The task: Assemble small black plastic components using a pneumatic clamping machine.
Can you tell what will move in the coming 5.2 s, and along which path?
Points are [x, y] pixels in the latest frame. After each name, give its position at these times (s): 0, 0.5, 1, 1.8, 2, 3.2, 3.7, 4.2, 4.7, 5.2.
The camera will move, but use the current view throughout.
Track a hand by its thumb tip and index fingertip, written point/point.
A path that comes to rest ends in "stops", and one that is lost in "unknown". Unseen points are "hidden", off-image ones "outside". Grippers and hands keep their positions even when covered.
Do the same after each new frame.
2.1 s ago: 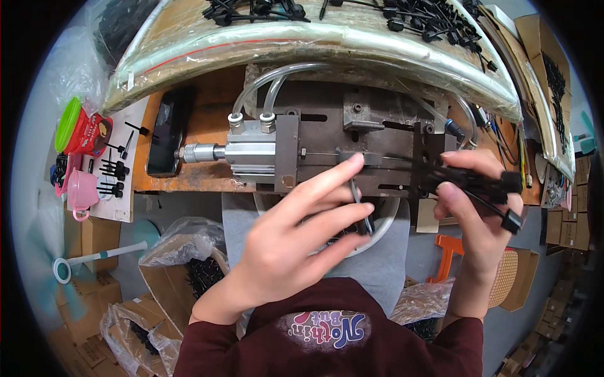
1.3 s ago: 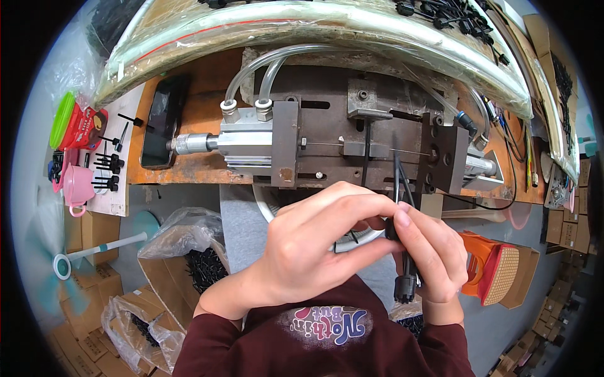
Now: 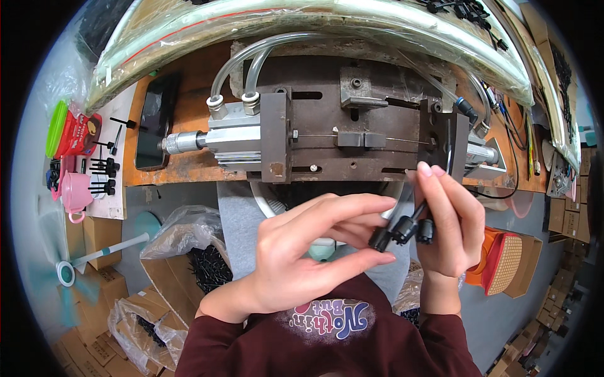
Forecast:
bunch of black plastic stems: [420, 217] [460, 217] [434, 227] hidden hidden hidden hidden hidden hidden hidden
black plastic stem with cap: [386, 229] [363, 135] [363, 134] hidden hidden hidden hidden hidden hidden hidden
black plastic stem with cap: hidden hidden hidden [363, 128] [362, 150] hidden hidden hidden hidden hidden
black plastic stem with cap: hidden hidden hidden [439, 224] [413, 219] [373, 165] [364, 132] hidden hidden hidden
black plastic stem with cap: hidden hidden hidden hidden hidden hidden outside [375, 100] [362, 126] [365, 128]
left hand: [374, 259]/[380, 204] [361, 204]/[364, 181] [368, 214]/[374, 179] [359, 200]/[364, 178] [379, 235]/[391, 200] [431, 8]/outside outside [353, 200]/[362, 172] [357, 202]/[359, 185] [365, 205]/[376, 168]
right hand: [422, 189]/[426, 168] [428, 195]/[462, 198] [422, 205]/[439, 200] [424, 204]/[435, 192] [412, 207]/[419, 196] [375, 206]/[379, 191] [368, 201]/[370, 182] [435, 2]/outside outside outside

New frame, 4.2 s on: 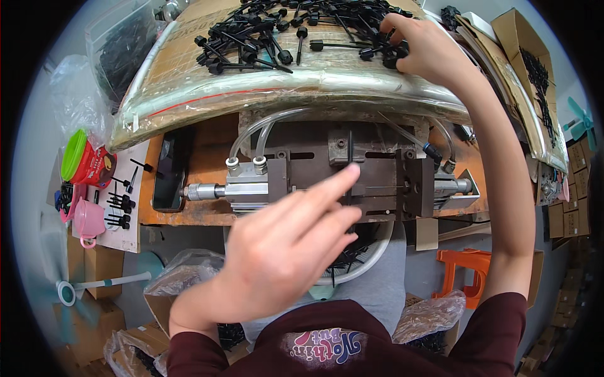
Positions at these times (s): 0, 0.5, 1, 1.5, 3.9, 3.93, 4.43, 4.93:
black plastic stem with cap: [350, 160] [347, 178] [348, 180] hidden hidden hidden hidden hidden
bunch of black plastic stems: [389, 49] [374, 47] [441, 28] [439, 161] hidden hidden hidden hidden
black plastic stem with cap: hidden hidden hidden hidden [432, 202] [428, 202] [347, 182] [346, 194]
black plastic stem with cap: hidden hidden hidden hidden hidden hidden [358, 48] [327, 91]
left hand: [338, 236]/[342, 214] [346, 241]/[347, 226] [352, 241]/[357, 211] [346, 270]/[357, 239] [345, 240]/[349, 222] [347, 241]/[350, 222] [349, 56]/[350, 36] [325, 139]/[331, 106]
right hand: [405, 56]/[388, 28] [384, 55]/[367, 34] [426, 28]/[422, 25] [418, 170]/[408, 161] [429, 219]/[430, 178] [422, 222]/[429, 187] [354, 238]/[354, 224] [363, 200]/[371, 178]

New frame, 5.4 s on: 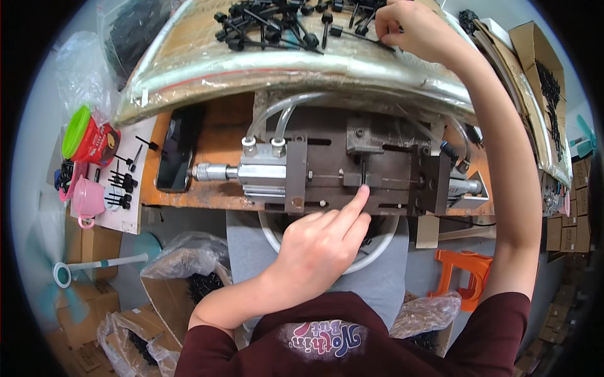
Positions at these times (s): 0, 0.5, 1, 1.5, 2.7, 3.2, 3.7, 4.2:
black plastic stem with cap: [363, 174] [351, 183] hidden hidden hidden hidden hidden hidden
black plastic stem with cap: [148, 143] [148, 143] [144, 140] [329, 229] [372, 245] [360, 167] [359, 194] hidden
left hand: [355, 234]/[357, 220] [344, 235]/[335, 216] [147, 143]/[139, 142] [330, 287]/[314, 259] [346, 293]/[351, 272] [357, 228]/[357, 213] [242, 205]/[236, 209] [196, 144]/[170, 133]
right hand: [387, 36]/[385, 30] [397, 41]/[397, 35] [412, 31]/[412, 25] [364, 191]/[351, 196] [386, 217]/[373, 220] [503, 358]/[483, 359] outside [306, 18]/[315, 8]

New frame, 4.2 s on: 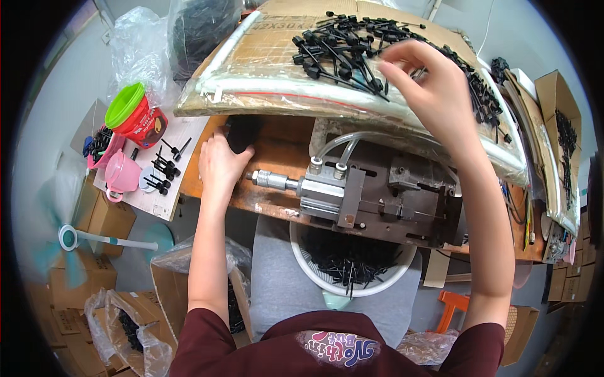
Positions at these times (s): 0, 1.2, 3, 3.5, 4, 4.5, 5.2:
bunch of black plastic stems: hidden [424, 67] [454, 247] [469, 209] [452, 245] hidden hidden
black plastic stem with cap: hidden hidden [400, 200] [395, 230] hidden hidden hidden
black plastic stem with cap: hidden hidden hidden [414, 256] [399, 201] hidden hidden
black plastic stem with cap: hidden hidden hidden hidden hidden [449, 239] [399, 212]
left hand: [247, 150]/[222, 133] [333, 245]/[332, 220] [379, 251]/[391, 236] [392, 290]/[406, 271] [388, 258]/[398, 238] [385, 260]/[392, 243] [389, 259]/[398, 237]
right hand: [381, 66]/[388, 58] [415, 53]/[419, 53] [493, 204]/[479, 198] [503, 200]/[492, 190] [482, 217]/[466, 225] [463, 227]/[454, 216] [463, 107]/[468, 95]

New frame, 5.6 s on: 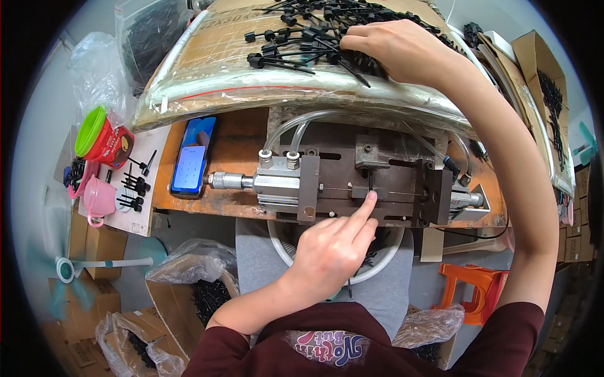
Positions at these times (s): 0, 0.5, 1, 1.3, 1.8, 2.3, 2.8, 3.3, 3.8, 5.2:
bunch of black plastic stems: [366, 61] [433, 24] [436, 182] [447, 188] [435, 225] [399, 238] [378, 246] [337, 236] [323, 234] [345, 237]
black plastic stem with cap: hidden hidden hidden [372, 226] [369, 183] [371, 208] hidden hidden hidden hidden
black plastic stem with cap: hidden hidden hidden hidden hidden hidden hidden [384, 208] [371, 185] hidden
left hand: [368, 241]/[369, 226] [368, 240]/[368, 226] [368, 242]/[349, 169] [354, 261]/[365, 228] [365, 239]/[369, 223] [401, 257]/[405, 237] [386, 265]/[386, 259] [339, 252]/[349, 261] [320, 228]/[332, 259] [335, 238]/[364, 255]
right hand: [384, 51]/[348, 42] [411, 28]/[411, 29] [452, 155]/[434, 157] [461, 174]/[446, 168] [452, 210]/[443, 207] [399, 241]/[395, 219] [401, 240]/[396, 215] [391, 238]/[393, 229] [369, 230]/[369, 220] [359, 283]/[355, 262]

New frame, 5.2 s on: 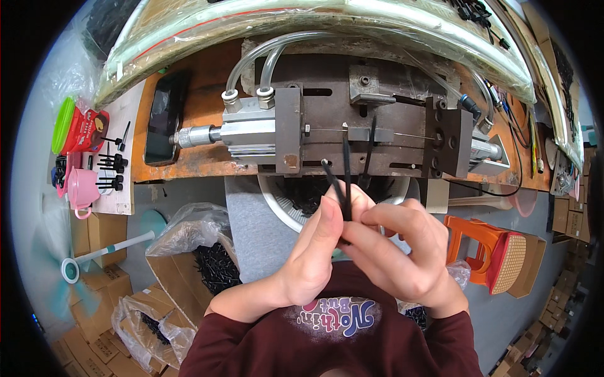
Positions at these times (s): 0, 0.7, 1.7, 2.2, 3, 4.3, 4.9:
bunch of black plastic stems: [342, 193] [268, 189] hidden hidden hidden hidden hidden
black plastic stem with cap: [369, 156] [371, 125] hidden hidden hidden hidden hidden
black plastic stem with cap: hidden hidden [324, 155] [374, 129] [371, 123] hidden hidden
bunch of black plastic stems: hidden hidden hidden outside outside [438, 105] [462, 168]
black plastic stem with cap: hidden hidden hidden hidden hidden [409, 192] [371, 123]
left hand: [328, 196]/[366, 215] [290, 192]/[323, 170] [308, 221]/[311, 169] [366, 201]/[369, 185] [368, 198]/[370, 181] [381, 243]/[404, 195] [364, 192]/[369, 174]
right hand: [361, 249]/[356, 225] [367, 200]/[373, 176] [371, 174]/[380, 148] outside outside [451, 94]/[439, 63] [459, 159]/[467, 124]

